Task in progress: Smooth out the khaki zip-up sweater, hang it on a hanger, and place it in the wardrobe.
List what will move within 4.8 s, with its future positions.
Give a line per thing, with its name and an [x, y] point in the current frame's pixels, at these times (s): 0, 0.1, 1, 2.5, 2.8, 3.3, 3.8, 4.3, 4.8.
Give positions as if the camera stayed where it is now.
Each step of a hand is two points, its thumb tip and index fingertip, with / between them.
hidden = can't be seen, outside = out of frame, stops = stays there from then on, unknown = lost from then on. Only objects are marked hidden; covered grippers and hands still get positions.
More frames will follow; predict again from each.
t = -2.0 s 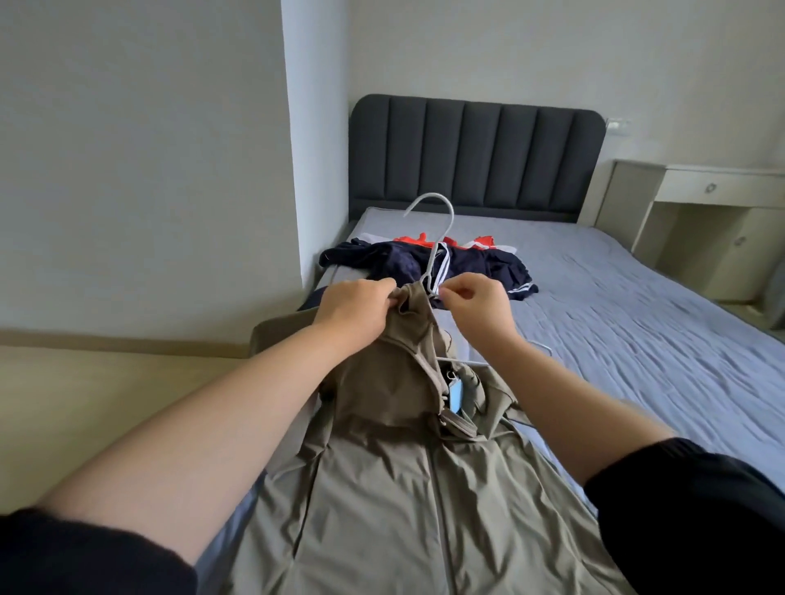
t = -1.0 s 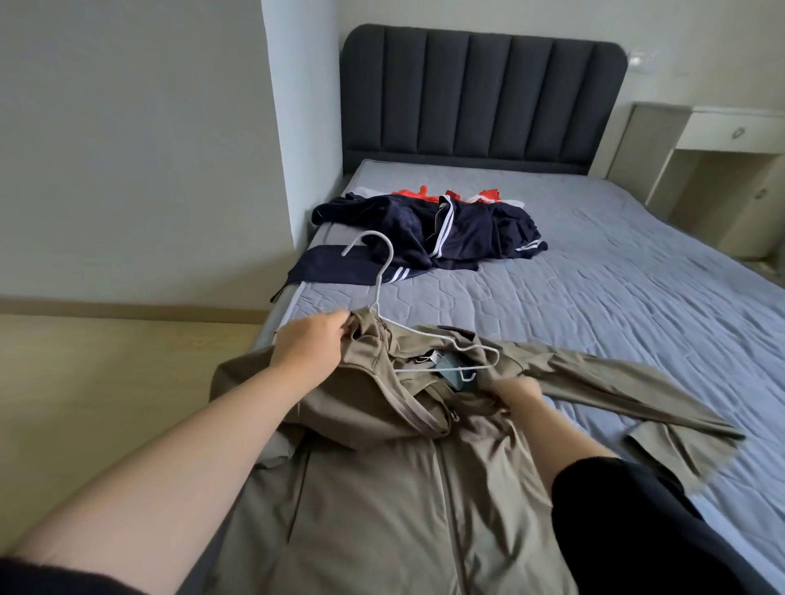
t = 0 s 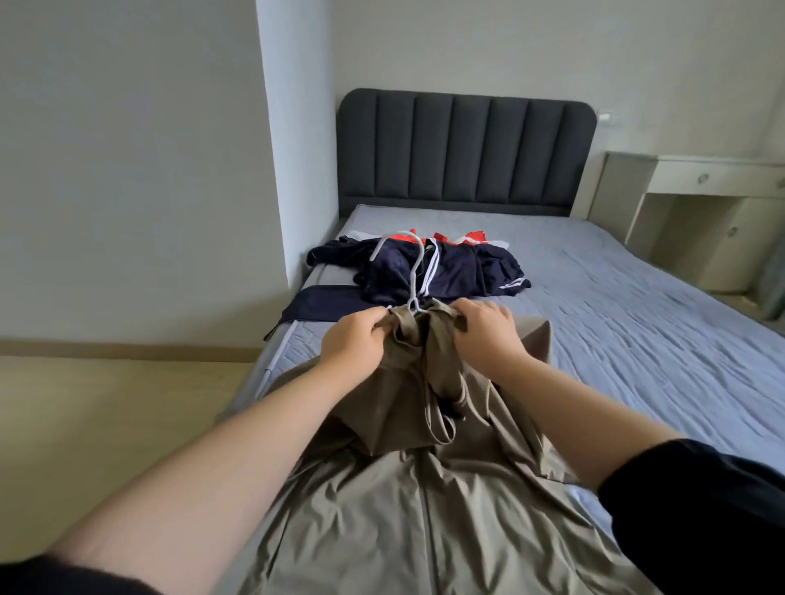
khaki zip-up sweater: [417, 466] [416, 461] outside outside hidden outside outside outside outside
white wire hanger: [413, 302] [420, 306] outside outside outside outside outside outside outside
left hand: [382, 321]/[385, 330] [385, 322]/[389, 330] outside outside outside outside outside outside outside
right hand: [457, 325]/[451, 321] [467, 331]/[459, 333] outside outside outside outside outside outside outside

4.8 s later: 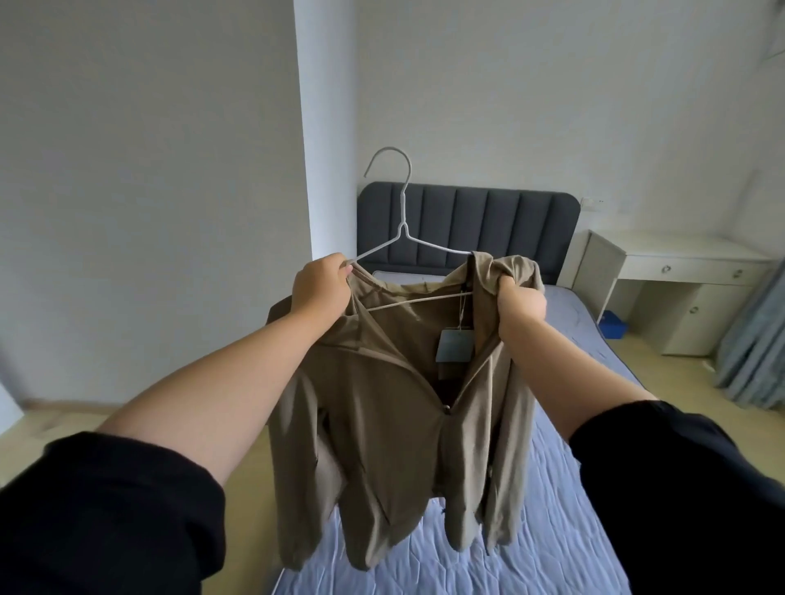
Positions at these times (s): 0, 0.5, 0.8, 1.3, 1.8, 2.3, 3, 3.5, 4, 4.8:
khaki zip-up sweater: [405, 417] [403, 429] [393, 438] [406, 420] [409, 475] [383, 519] [397, 516] [391, 527] stops
white wire hanger: [404, 228] [424, 243] [417, 238] [410, 229] [422, 247] [401, 357] [393, 421] [388, 432] stops
left hand: [344, 259]/[342, 275] [358, 265]/[353, 284] [350, 262]/[344, 282] [341, 262]/[339, 276] [351, 278]/[345, 290] [346, 369]/[337, 368] [364, 433]/[358, 419] [376, 508]/[368, 491] [391, 520]/[376, 503] [387, 521]/[379, 522]
right hand: [501, 280]/[500, 294] [500, 250]/[494, 252] [525, 311]/[553, 275] [507, 282]/[496, 277] [521, 311]/[513, 299] [469, 401]/[463, 394] [438, 432]/[435, 433] [400, 490]/[399, 487] [393, 496]/[392, 494] [396, 478]/[395, 478]

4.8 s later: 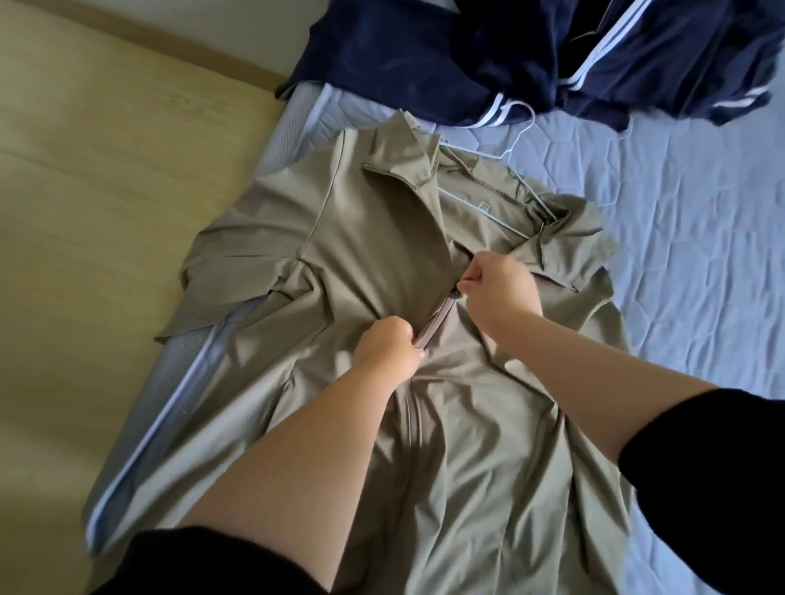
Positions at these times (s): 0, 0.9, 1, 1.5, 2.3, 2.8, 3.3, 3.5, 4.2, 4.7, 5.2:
khaki zip-up sweater: [423, 386] [426, 387] [424, 389] [438, 398] [429, 391] [417, 388] [455, 411] [541, 437] hidden hidden hidden
white wire hanger: [505, 158] [505, 158] [505, 158] [505, 158] [505, 158] [505, 158] [541, 186] [741, 15] hidden hidden hidden
left hand: [420, 349]/[402, 354] [416, 344]/[399, 345] [409, 349]/[393, 350] [444, 310]/[411, 323] [413, 298]/[392, 242] [410, 321]/[393, 265] [445, 290]/[435, 225] [466, 172]/[442, 118] unknown
right hand: [467, 281]/[467, 285] [521, 253]/[514, 254] [504, 254]/[501, 259] [515, 274]/[509, 278] [476, 277]/[480, 292] [506, 277]/[523, 268] [578, 290]/[557, 285] [731, 224]/[728, 230] unknown

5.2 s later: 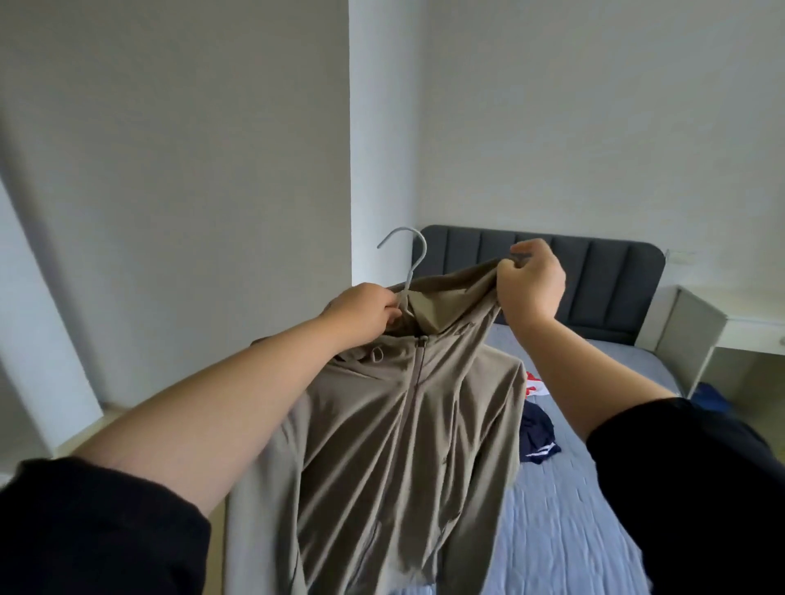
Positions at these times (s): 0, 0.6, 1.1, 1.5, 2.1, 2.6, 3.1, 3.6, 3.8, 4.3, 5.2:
khaki zip-up sweater: [392, 448] [380, 466] [390, 461] [395, 441] [360, 444] [362, 467] [388, 463] [388, 488] [387, 488] [367, 466] [261, 472]
white wire hanger: [406, 307] [396, 295] [390, 296] [391, 324] [379, 326] [387, 337] [366, 338] [378, 347] [386, 347] [389, 304] [220, 307]
left hand: [394, 306]/[386, 323] [381, 298]/[379, 317] [374, 294]/[370, 313] [366, 329]/[366, 340] [356, 332]/[352, 343] [361, 327]/[360, 342] [340, 334]/[334, 348] [357, 345]/[354, 361] [361, 346]/[357, 362] [363, 306]/[367, 300] [131, 360]/[118, 373]
right hand: [515, 263]/[511, 252] [422, 341]/[426, 360] [408, 366]/[421, 390] [507, 285]/[501, 289] [443, 263]/[422, 267] [418, 378]/[423, 375] [476, 366]/[478, 366] [402, 385]/[404, 386] [418, 384]/[413, 390] [403, 321]/[408, 343] [300, 341]/[312, 350]

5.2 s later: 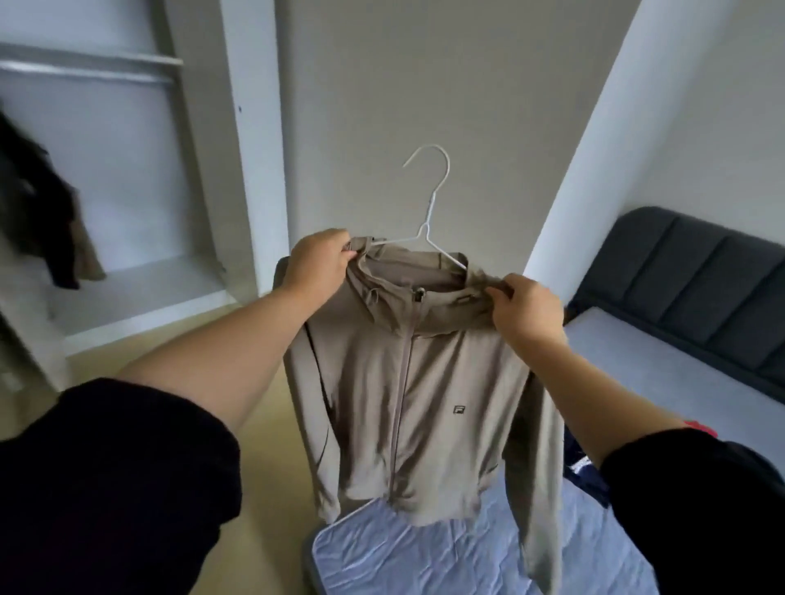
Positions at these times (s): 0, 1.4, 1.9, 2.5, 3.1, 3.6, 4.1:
khaki zip-up sweater: [417, 393] [141, 231] [120, 197] [123, 159] [75, 137] [66, 146] [74, 151]
white wire hanger: [426, 227] [98, 143] [97, 133] [90, 99] [33, 74] [30, 87] [36, 94]
left hand: [348, 250]/[337, 257] [57, 169]/[55, 171] [85, 160]/[87, 163] [96, 132]/[93, 135] [36, 107]/[37, 110] [35, 117]/[37, 121] [53, 124]/[51, 123]
right hand: [492, 288]/[502, 302] [156, 169]/[163, 174] [140, 150]/[145, 154] [118, 118]/[126, 123] [56, 93]/[62, 98] [53, 111]/[61, 118] [72, 127]/[72, 129]

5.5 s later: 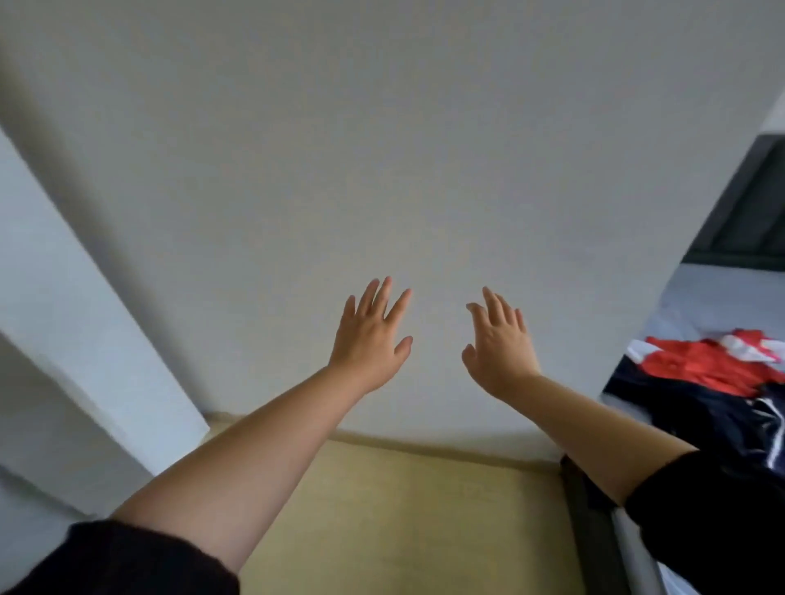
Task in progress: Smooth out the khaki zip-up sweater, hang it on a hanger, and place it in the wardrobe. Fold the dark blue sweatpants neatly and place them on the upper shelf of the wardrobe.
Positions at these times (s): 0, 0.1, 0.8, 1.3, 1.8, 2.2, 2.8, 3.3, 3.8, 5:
dark blue sweatpants with white stripes: hidden [634, 489] [634, 489] [634, 489] [634, 489] [658, 481] [727, 547] [737, 556] [726, 540] outside
left hand: [409, 333]/[403, 285] [477, 321]/[473, 278] [604, 325]/[615, 301] [647, 409]/[655, 399] [660, 501]/[656, 477] [669, 501]/[672, 503] [743, 553]/[747, 558] [735, 537]/[742, 544] [714, 520]/[719, 528] outside
right hand: [469, 340]/[472, 299] [541, 334]/[544, 294] [651, 339]/[661, 313] [693, 440]/[696, 421] [689, 512]/[719, 505] [715, 532]/[711, 509] [774, 543]/[751, 539] [772, 544]/[775, 550] [766, 520]/[761, 516] outside

